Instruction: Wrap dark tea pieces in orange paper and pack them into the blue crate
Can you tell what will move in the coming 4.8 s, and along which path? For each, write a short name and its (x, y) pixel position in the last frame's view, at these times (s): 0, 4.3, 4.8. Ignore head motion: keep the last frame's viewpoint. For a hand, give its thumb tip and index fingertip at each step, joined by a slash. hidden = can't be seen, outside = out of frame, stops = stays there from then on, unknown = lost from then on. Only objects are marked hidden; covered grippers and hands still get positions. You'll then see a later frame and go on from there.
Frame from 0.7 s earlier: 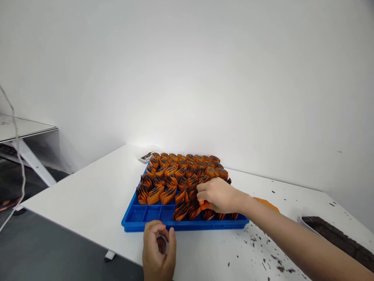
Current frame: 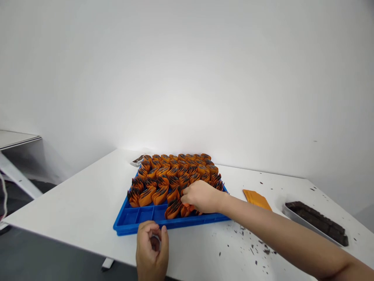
stack of orange paper pouches: (257, 201) (253, 207) (274, 196)
right hand: (191, 203)/(191, 205) (257, 213)/(244, 196) (272, 195)/(267, 185)

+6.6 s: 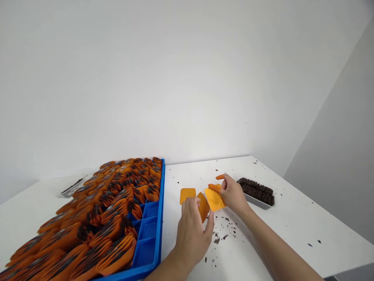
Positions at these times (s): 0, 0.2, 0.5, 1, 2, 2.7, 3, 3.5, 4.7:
orange paper pouch: (214, 199) (217, 195) (210, 204) (211, 208) (207, 214) (209, 206) (204, 202) (203, 208) (198, 207)
orange paper pouch: (202, 206) (202, 214) hidden hidden hidden hidden hidden hidden hidden
dark tea piece: hidden hidden hidden hidden hidden hidden hidden (239, 182) (202, 196)
left hand: (207, 210)/(204, 202) (211, 211)/(206, 200) (208, 205)/(209, 213) (205, 207)/(209, 206) (210, 219)/(212, 213) (207, 208)/(211, 213) (202, 209)/(204, 215) (208, 209)/(201, 207) (211, 204)/(203, 199)
right hand: (214, 183)/(218, 180) (214, 177)/(222, 174) (210, 184)/(211, 181) (212, 219)/(209, 202) (209, 211)/(216, 210) (232, 181)/(231, 174) (246, 183)/(241, 175) (241, 183)/(240, 180) (209, 192)/(215, 193)

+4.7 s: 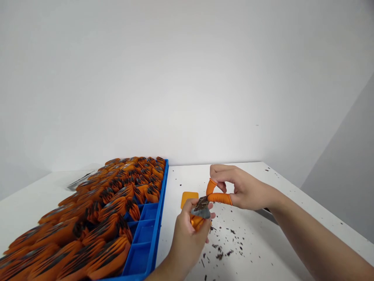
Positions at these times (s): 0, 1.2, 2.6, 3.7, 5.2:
orange paper pouch: (199, 215) (198, 214) (209, 217) (207, 214) (137, 194)
dark tea piece: (203, 201) (196, 209) (213, 212) hidden hidden
left hand: (213, 212)/(205, 205) (204, 213)/(203, 203) (216, 218)/(216, 213) (213, 215)/(214, 212) (226, 246)/(231, 228)
right hand: (211, 198)/(219, 200) (207, 208)/(207, 209) (218, 204)/(218, 210) (207, 210)/(215, 209) (138, 190)/(139, 187)

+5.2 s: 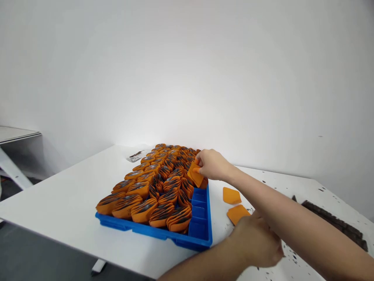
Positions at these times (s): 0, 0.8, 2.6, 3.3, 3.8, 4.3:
orange paper pouch: (196, 174) (189, 180) hidden hidden hidden hidden
orange paper pouch: (238, 214) (238, 214) (238, 214) (238, 214) (238, 214) (257, 214)
left hand: (283, 245)/(288, 230) (273, 244)/(278, 236) unknown
right hand: (197, 171)/(197, 169) (195, 184)/(189, 180) (191, 186)/(187, 185) (192, 188)/(187, 183) (234, 161)/(239, 172) (263, 189)/(261, 196)

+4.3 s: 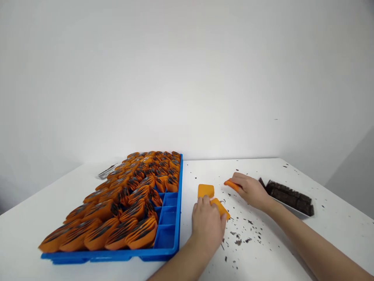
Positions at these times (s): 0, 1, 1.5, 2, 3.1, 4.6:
orange paper pouch: (220, 208) (221, 203) (232, 207) (238, 213) (232, 210) (224, 205)
dark tea piece: hidden hidden hidden hidden (263, 189) (266, 175)
left hand: (223, 211)/(217, 211) (217, 193)/(220, 193) (235, 206)/(243, 205) (229, 216)/(238, 222) (226, 212)/(233, 211) (229, 206)/(223, 200)
right hand: (228, 181)/(229, 188) (224, 201)/(225, 197) (230, 209)/(234, 206) (261, 169)/(257, 165) (263, 184)/(263, 189) (272, 173)/(267, 169)

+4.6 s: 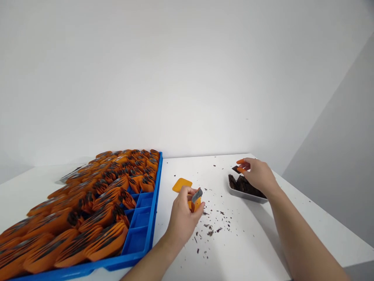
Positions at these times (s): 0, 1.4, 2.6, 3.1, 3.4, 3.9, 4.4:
orange paper pouch: (196, 201) (198, 205) (186, 182) (146, 194) (144, 199) hidden hidden
dark tea piece: (237, 169) (202, 203) hidden hidden hidden hidden hidden
left hand: (202, 202)/(197, 197) (204, 208)/(201, 199) (204, 207)/(199, 200) (204, 213)/(202, 208) unknown
right hand: (241, 167)/(238, 164) (207, 205)/(206, 202) (191, 178)/(197, 183) (153, 189)/(152, 189) (149, 196)/(148, 194) (192, 166)/(197, 174) (226, 173)/(228, 174)

